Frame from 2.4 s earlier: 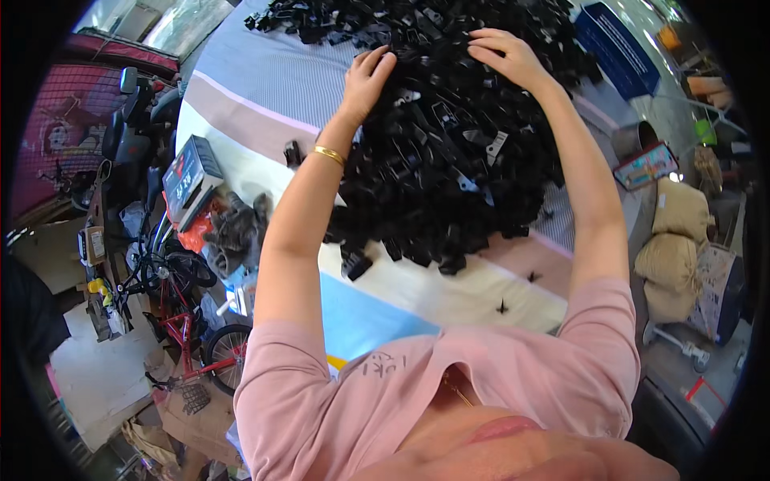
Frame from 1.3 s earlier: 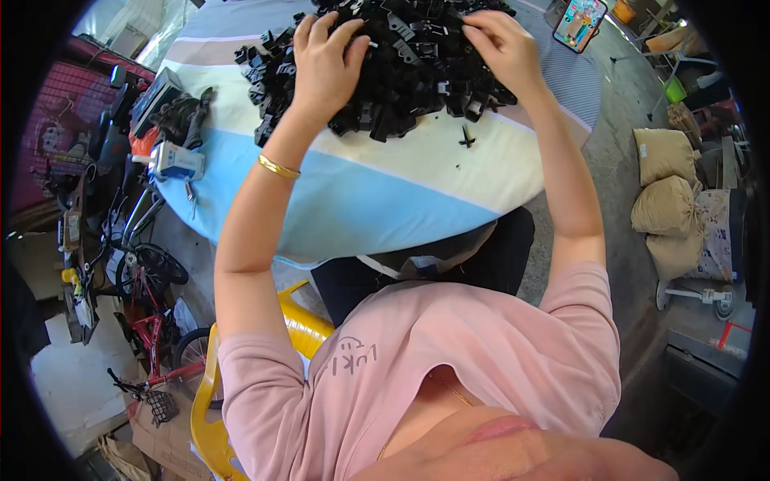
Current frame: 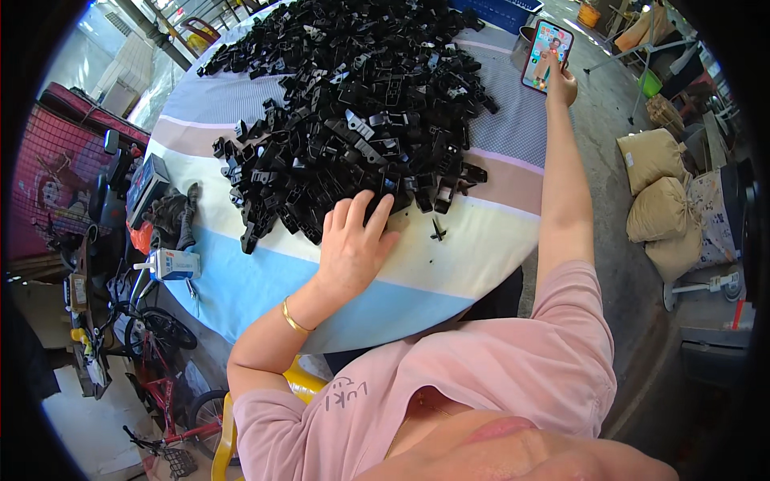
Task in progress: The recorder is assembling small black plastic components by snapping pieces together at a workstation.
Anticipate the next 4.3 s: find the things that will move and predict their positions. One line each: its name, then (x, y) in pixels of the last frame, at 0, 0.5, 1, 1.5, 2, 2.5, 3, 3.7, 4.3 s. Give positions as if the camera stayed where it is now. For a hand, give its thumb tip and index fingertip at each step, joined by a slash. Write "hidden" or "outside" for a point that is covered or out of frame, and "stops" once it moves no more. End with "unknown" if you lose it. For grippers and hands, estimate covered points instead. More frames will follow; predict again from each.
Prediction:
black plastic buckle piece: hidden hidden (367, 193) (388, 206) (417, 256) (416, 255) (416, 255) (416, 253) (409, 233)
left hand: (387, 239)/(390, 199) (395, 216)/(398, 196) (371, 204)/(364, 164) (385, 231)/(385, 191) (410, 271)/(425, 241) (409, 268)/(425, 241) (409, 269)/(425, 241) (408, 267)/(424, 239) (401, 248)/(408, 220)
right hand: (543, 55)/(557, 73) (486, 144)/(484, 135) (434, 180)/(428, 163) (520, 88)/(529, 76) (525, 53)/(571, 65) (527, 52)/(571, 61) (566, 53)/(563, 64) (562, 53)/(563, 65) (543, 72)/(541, 66)

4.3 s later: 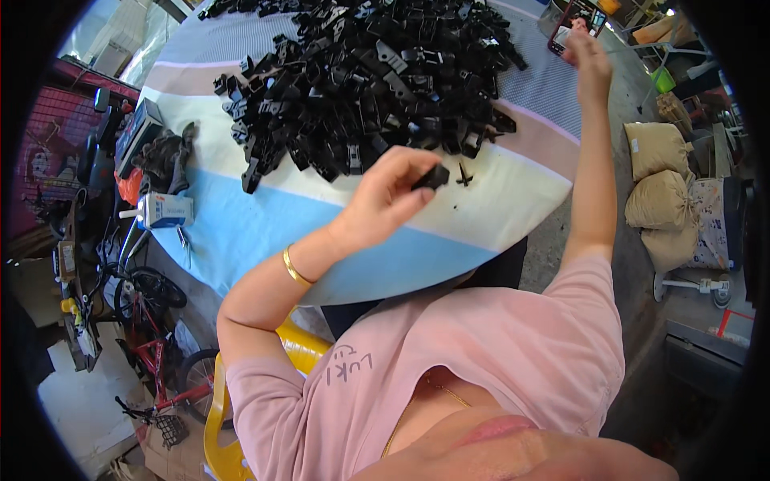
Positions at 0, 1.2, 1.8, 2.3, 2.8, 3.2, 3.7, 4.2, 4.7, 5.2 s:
black plastic buckle piece: (432, 178) (357, 157) (364, 164) (422, 241) stops
black plastic buckle piece: hidden hidden hidden hidden (374, 146) (368, 143) (359, 146) (417, 217) (399, 218) (399, 218)
black plastic buckle cover: hidden hidden hidden hidden hidden hidden hidden (396, 148) (402, 112) (389, 130)
left hand: (422, 194)/(432, 164) (353, 116)/(376, 128) (392, 168)/(395, 146) (402, 208)/(380, 188) (361, 148)/(362, 134) (360, 143)/(364, 120) (380, 152)/(375, 126) (424, 223)/(415, 194) (357, 159)/(357, 135) (338, 116)/(363, 112)
right hand: (570, 42)/(568, 36) (396, 143)/(379, 131) (404, 139)/(390, 104) (411, 177)/(404, 167) (409, 125)/(411, 119) (390, 150)/(393, 136) (386, 153)/(389, 111) (403, 153)/(378, 132) (419, 112)/(402, 84) (402, 142)/(387, 113)

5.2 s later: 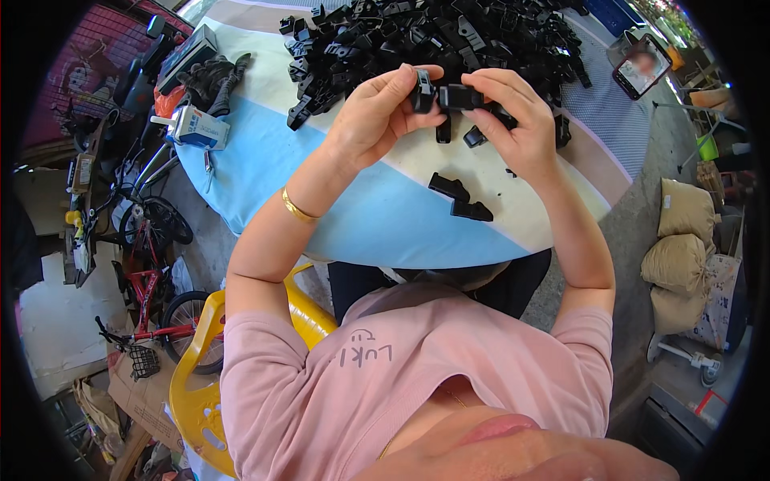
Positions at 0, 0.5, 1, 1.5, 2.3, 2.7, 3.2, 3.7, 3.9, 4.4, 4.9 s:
black plastic buckle piece: (422, 93) (433, 112) (455, 146) (472, 260) hidden hidden hidden hidden hidden hidden hidden
black plastic buckle cover: (461, 97) (440, 112) (459, 151) (472, 260) hidden hidden hidden hidden hidden hidden hidden
black plastic buckle piece: hidden hidden hidden (444, 121) (447, 87) (434, 96) (423, 217) stops
black plastic buckle piece: hidden hidden hidden hidden hidden hidden (377, 121) (392, 121) (403, 102) (423, 87) (427, 96)
black plastic buckle cover: hidden hidden hidden hidden hidden hidden (487, 139) (438, 91) (452, 84) (439, 88) (441, 101)
left hand: (415, 68)/(438, 74) (431, 87)/(439, 98) (454, 154)/(463, 136) (461, 144)/(435, 102) (435, 109)/(430, 81) (438, 100)/(435, 75) (463, 215)/(472, 189) (385, 135)/(379, 115) (406, 112)/(408, 92) (428, 98)/(433, 81) (434, 102)/(431, 80)
right hand: (471, 113)/(464, 79) (464, 125)/(451, 100) (491, 105)/(489, 79) (469, 114)/(467, 90) (453, 113)/(463, 90) (449, 116)/(459, 96) (499, 144)/(492, 116) (449, 107)/(445, 80) (454, 99)/(450, 74) (446, 106)/(447, 77) (443, 113)/(444, 86)

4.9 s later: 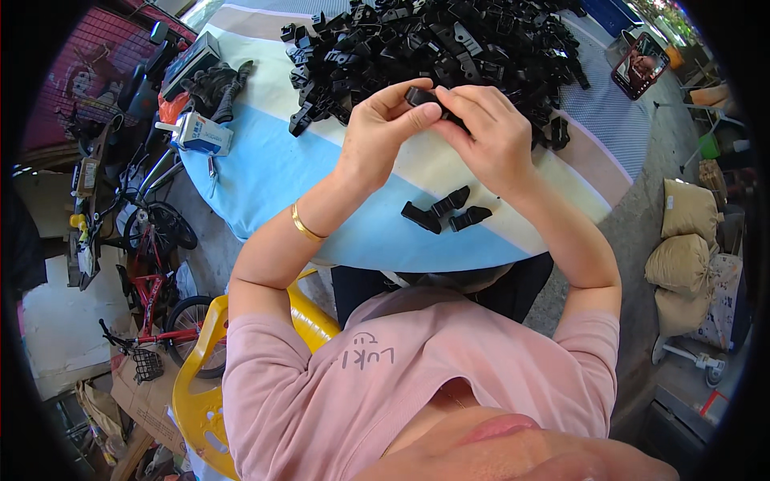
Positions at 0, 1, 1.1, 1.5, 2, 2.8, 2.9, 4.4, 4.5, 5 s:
black plastic buckle piece: (426, 101) (439, 193) stops
black plastic buckle cover: (440, 106) (442, 190) (442, 190) (442, 190) (442, 190) (442, 190) (442, 190) (442, 190) (442, 190) hidden
black plastic buckle piece: hidden (456, 96) (454, 95) (447, 100) (442, 105) (466, 184) (483, 177) stops
black plastic buckle piece: hidden hidden hidden hidden hidden hidden hidden (455, 101) (450, 97) (464, 184)
left hand: (433, 107)/(430, 85) (451, 110)/(457, 85) (452, 108)/(457, 84) (431, 79)/(448, 91) (429, 81)/(448, 94) (473, 203)/(481, 169) (471, 187)/(477, 155) (447, 102)/(449, 96) (454, 114)/(450, 97) (458, 199)/(465, 174)
right hand: (442, 118)/(442, 91) (477, 109)/(477, 85) (477, 104)/(477, 81) (477, 112)/(461, 105) (471, 118)/(452, 92) (467, 83)/(476, 58) (468, 81)/(475, 56) (464, 108)/(451, 80) (463, 107)/(452, 78) (515, 59)/(519, 39)

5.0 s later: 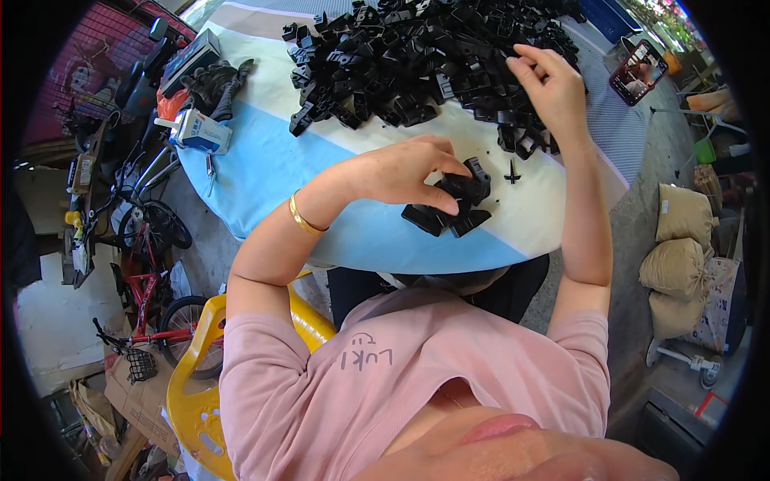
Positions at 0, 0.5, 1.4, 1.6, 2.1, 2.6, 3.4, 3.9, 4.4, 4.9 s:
black plastic buckle piece: hidden hidden (429, 92) (433, 86) (439, 98) (433, 105) (477, 240) stops
black plastic buckle piece: hidden hidden hidden hidden hidden hidden hidden (423, 113) (436, 111) (433, 92)
left hand: (456, 201)/(462, 177) (420, 128)/(424, 115) (425, 100)/(436, 72) (428, 98)/(432, 73) (438, 119)/(432, 89) (436, 111)/(434, 81) (439, 129)/(428, 112) (409, 113)/(420, 100) (424, 106)/(428, 96) (425, 93)/(429, 79)
right hand: (514, 63)/(517, 44) (502, 71)/(511, 51) (452, 110)/(453, 79) (459, 102)/(460, 71) (458, 113)/(452, 79) (449, 120)/(449, 87) (529, 86)/(533, 68) (472, 97)/(485, 87) (472, 86)/(474, 75) (444, 109)/(452, 85)

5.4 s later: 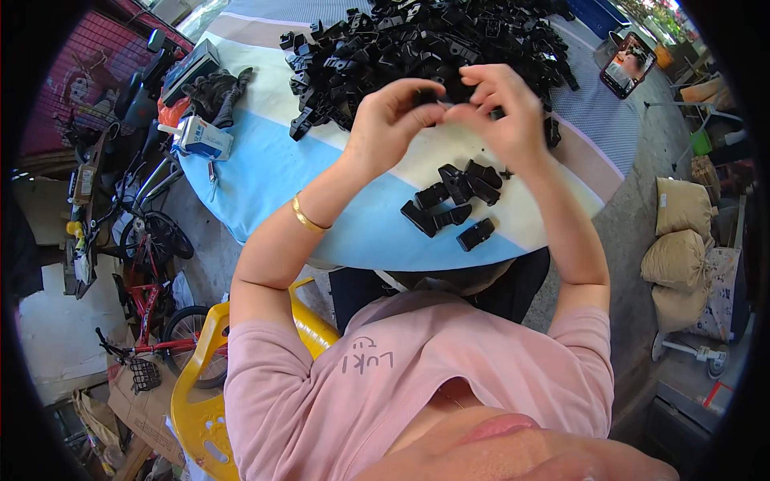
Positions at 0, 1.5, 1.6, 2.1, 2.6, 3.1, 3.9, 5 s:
black plastic buckle piece: (427, 97) (448, 166) stops
black plastic buckle piece: hidden (453, 100) (449, 105) (450, 105) (459, 200) (451, 206) stops
black plastic buckle piece: hidden hidden hidden (428, 142) (428, 142) (436, 143) (437, 117) (441, 105)
left hand: (442, 113)/(441, 95) (437, 74)/(456, 78) (439, 82)/(459, 93) (459, 106)/(461, 103) (462, 212)/(480, 186) (431, 149)/(438, 131) (427, 116)/(441, 108) (438, 103)/(445, 85)
right hand: (456, 109)/(466, 73) (475, 108)/(469, 84) (471, 114)/(462, 92) (461, 119)/(465, 71) (507, 134)/(508, 110) (496, 112)/(481, 89) (448, 130)/(442, 103) (465, 120)/(463, 73)

